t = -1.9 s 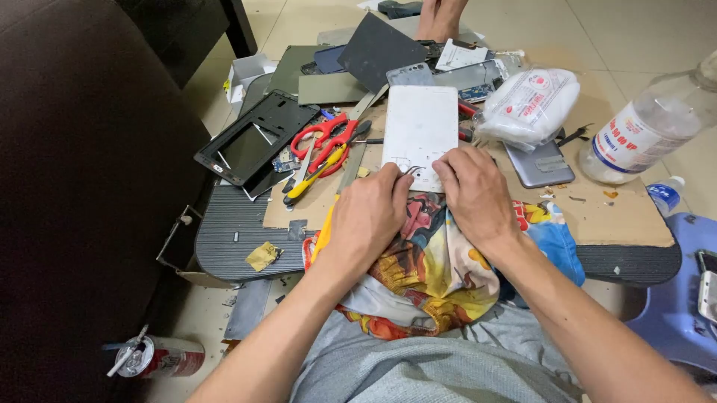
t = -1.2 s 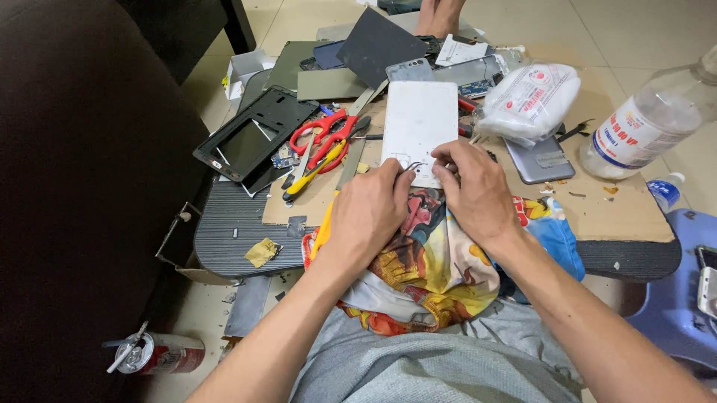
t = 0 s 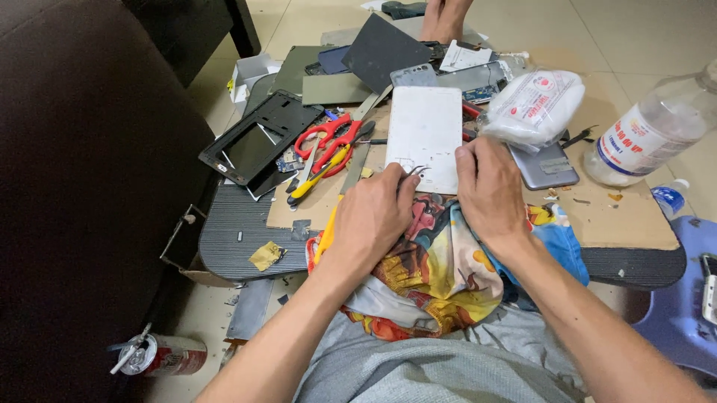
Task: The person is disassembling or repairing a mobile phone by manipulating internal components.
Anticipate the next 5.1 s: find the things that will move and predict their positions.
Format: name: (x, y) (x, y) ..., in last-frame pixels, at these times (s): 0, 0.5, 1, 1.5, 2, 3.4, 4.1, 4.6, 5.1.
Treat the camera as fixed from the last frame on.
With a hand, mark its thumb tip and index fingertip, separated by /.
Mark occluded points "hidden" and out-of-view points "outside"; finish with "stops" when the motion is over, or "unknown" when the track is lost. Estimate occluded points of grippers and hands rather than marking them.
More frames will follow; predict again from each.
curved metal tweezers: (411, 174) (410, 160) (408, 159) (410, 157) (411, 158) (411, 156) (413, 158) (411, 156) (418, 154)
left hand: (412, 181)/(400, 188) (410, 164)/(404, 171) (412, 163)/(411, 172) (412, 162)/(412, 167) (414, 163)/(413, 168) (411, 160)/(413, 177) (413, 162)/(414, 177) (411, 161)/(411, 175) (416, 154)/(411, 166)
right hand: (462, 146)/(460, 159) (441, 159)/(441, 156) stops

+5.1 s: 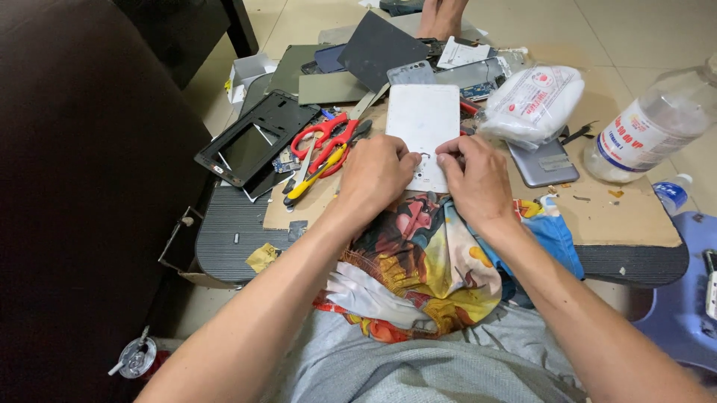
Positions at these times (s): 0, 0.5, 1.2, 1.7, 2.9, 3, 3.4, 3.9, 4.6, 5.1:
left hand: (412, 156)/(408, 167) (419, 158)/(414, 168) (412, 159)/(403, 168) (414, 161)/(399, 163) (422, 148)/(418, 151) (428, 156)/(422, 154) (423, 152)/(415, 153) (413, 149)/(411, 151) (406, 161)/(406, 160) (406, 163)/(404, 162)

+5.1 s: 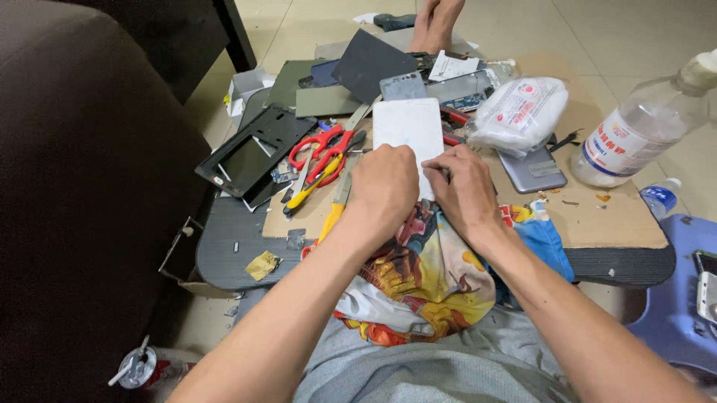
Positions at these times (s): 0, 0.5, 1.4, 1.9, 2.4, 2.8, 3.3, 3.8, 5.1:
left hand: (399, 172)/(398, 170) (396, 176)/(393, 177) (395, 184)/(387, 189) (398, 180)/(390, 190) (400, 182)/(393, 190) (399, 182)/(394, 192) (406, 190)/(400, 187) (405, 185)/(406, 187) (404, 188)/(400, 184)
right hand: (428, 171)/(421, 169) (418, 183)/(424, 176) (424, 179)/(418, 174) (428, 176)/(421, 170) stops

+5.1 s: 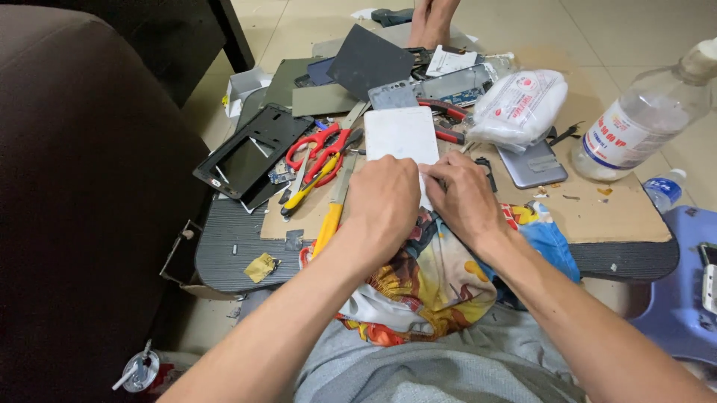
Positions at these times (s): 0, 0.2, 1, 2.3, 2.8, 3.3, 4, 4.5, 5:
curved metal tweezers: hidden hidden hidden (389, 172) (392, 173) (393, 175) (389, 171) (389, 178) (378, 192)
left hand: (400, 189)/(396, 185) (397, 189)/(393, 183) (394, 189)/(392, 187) (383, 181)/(384, 177) (388, 180)/(392, 172) (388, 182)/(392, 173) (383, 175)/(386, 172) (389, 183)/(390, 182) (376, 202)/(376, 196)
right hand: (428, 179)/(420, 175) (428, 178)/(420, 176) (426, 178)/(416, 172) (427, 175)/(413, 167) (427, 175)/(414, 168) (428, 174)/(415, 167) (425, 173)/(416, 165) (415, 180)/(411, 175) (413, 178)/(414, 178)

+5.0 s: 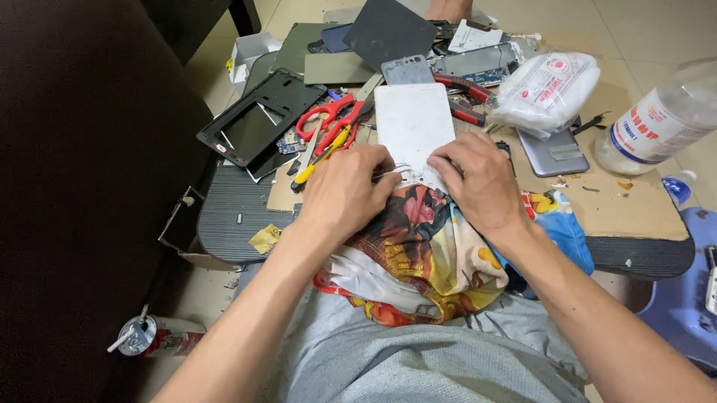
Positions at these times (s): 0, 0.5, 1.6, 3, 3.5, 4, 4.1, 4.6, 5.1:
curved metal tweezers: (393, 170) (396, 176) (403, 176) (399, 179) (399, 178) (405, 182) (405, 182) stops
left hand: (391, 181)/(390, 174) (393, 183)/(391, 179) (392, 177)/(391, 180) (394, 186)/(390, 188) (394, 184)/(389, 185) (394, 189)/(393, 190) stops

